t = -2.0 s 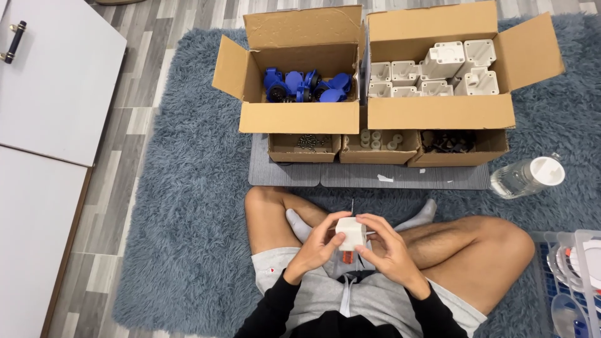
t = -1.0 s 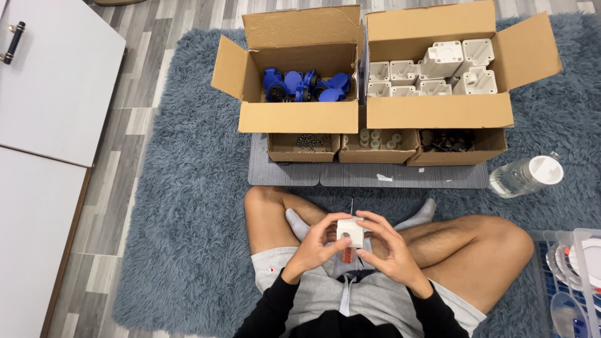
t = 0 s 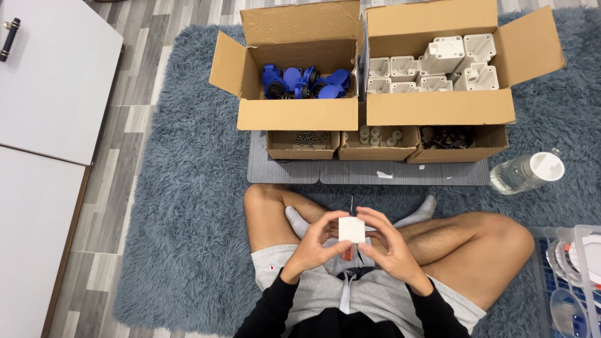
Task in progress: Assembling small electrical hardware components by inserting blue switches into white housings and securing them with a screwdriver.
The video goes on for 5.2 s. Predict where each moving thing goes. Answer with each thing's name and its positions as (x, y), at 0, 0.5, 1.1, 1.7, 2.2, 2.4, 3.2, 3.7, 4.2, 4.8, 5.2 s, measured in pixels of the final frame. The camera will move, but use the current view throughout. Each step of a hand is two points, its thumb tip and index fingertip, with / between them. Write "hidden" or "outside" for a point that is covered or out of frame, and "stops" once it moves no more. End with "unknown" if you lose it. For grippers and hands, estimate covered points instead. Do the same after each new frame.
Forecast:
right hand: (361, 248)/(357, 218) (360, 247)/(358, 215) (366, 237)/(360, 214) (367, 235)/(365, 207) (359, 251)/(356, 228) (369, 238)/(365, 207) (367, 240)/(366, 206) (362, 250)/(357, 220) (365, 238)/(362, 214) (368, 232)/(364, 208) (357, 248)/(359, 216)

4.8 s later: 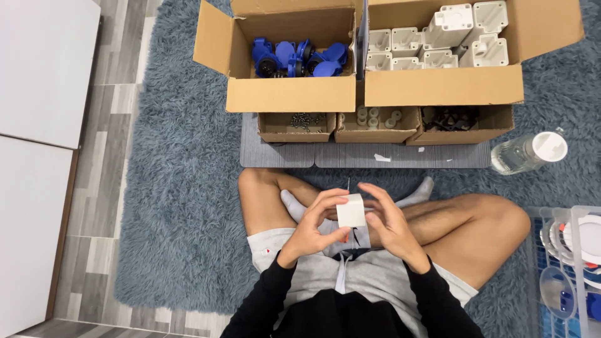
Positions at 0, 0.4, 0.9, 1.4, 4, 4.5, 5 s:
white plastic housing: (350, 211) (346, 209) (348, 211) (354, 189) (456, 56) stops
left hand: (352, 230)/(349, 200) (341, 219)/(340, 188) (351, 230)/(347, 198) (341, 222)/(334, 185) (358, 211)/(351, 197) (357, 210)/(351, 198) (353, 206)/(347, 193)
right hand: (365, 211)/(360, 187) (353, 228)/(356, 196) (357, 220)/(356, 196) (366, 205)/(365, 184) unknown

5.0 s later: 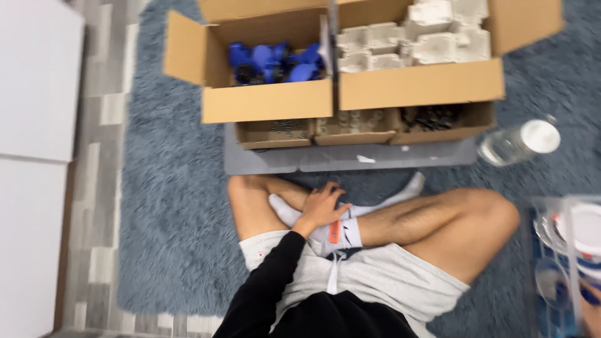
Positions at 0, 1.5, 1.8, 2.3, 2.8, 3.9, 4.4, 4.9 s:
white housing with blue switch: hidden hidden (469, 177) (314, 173) (317, 172) stops
left hand: (346, 206)/(340, 193) (313, 167)/(305, 154) (322, 186)/(320, 174) (307, 179)/(312, 163) (317, 174)/(313, 169) (325, 172)/(312, 165) (315, 176)/(310, 167) (323, 172)/(311, 167)

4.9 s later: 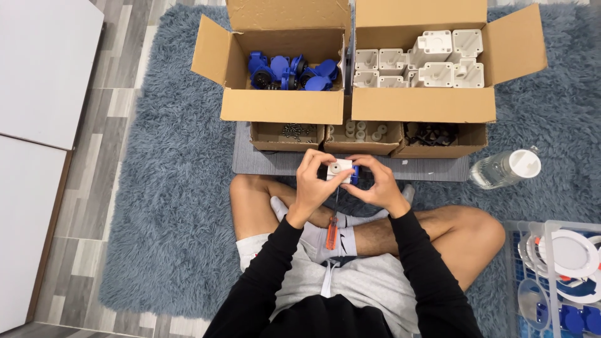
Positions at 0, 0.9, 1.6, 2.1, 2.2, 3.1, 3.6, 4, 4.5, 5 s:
orange-handled screwdriver: (332, 232) (332, 232) (332, 232) (332, 232) (331, 232) (436, 216) (446, 206) (441, 201) (440, 200) (437, 197)
small white grommet: (334, 168) (354, 139) hidden hidden hidden hidden hidden hidden hidden hidden
left hand: (348, 168)/(337, 162) (359, 144)/(356, 140) (356, 181)/(355, 167) stops
right hand: (344, 183)/(355, 164) (345, 184)/(355, 163) (349, 186)/(355, 161) (332, 247)/(335, 226) (329, 248)/(333, 230) (452, 219)/(454, 210) (469, 210)/(472, 205) (463, 205)/(467, 199) (462, 203)/(466, 196) (458, 198)/(459, 193)

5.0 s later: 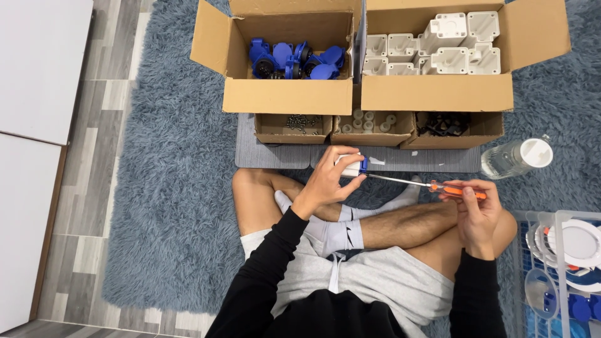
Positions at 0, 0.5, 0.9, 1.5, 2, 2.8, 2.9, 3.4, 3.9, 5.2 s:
right hand: (467, 190)/(468, 184) (452, 196)/(455, 186) (457, 184)/(443, 181) (454, 184)/(444, 181) (451, 193)/(451, 179) (455, 183)/(448, 178) (453, 183)/(450, 178) (457, 186)/(452, 173) (450, 197)/(457, 176) (456, 196)/(460, 179)

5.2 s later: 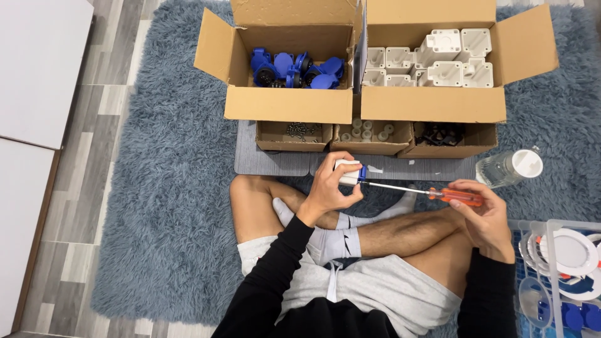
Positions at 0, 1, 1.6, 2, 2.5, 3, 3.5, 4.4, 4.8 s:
orange-handled screwdriver: (443, 195) (450, 199) (460, 200) (452, 200) (452, 195) (444, 196) (440, 196) stops
left hand: (357, 186)/(358, 165) (367, 180)/(370, 173) (318, 138)/(309, 138) (355, 180)/(350, 164) (356, 184)/(360, 160) (353, 188)/(355, 178) (356, 184)/(356, 176) stops
right hand: (454, 204)/(457, 187) (469, 199)/(465, 195) (480, 201)/(474, 197) (463, 213)/(468, 205) (476, 203)/(474, 195) (469, 203)/(467, 196) (463, 201)/(461, 194) (463, 193)/(455, 190) (453, 198)/(450, 191)

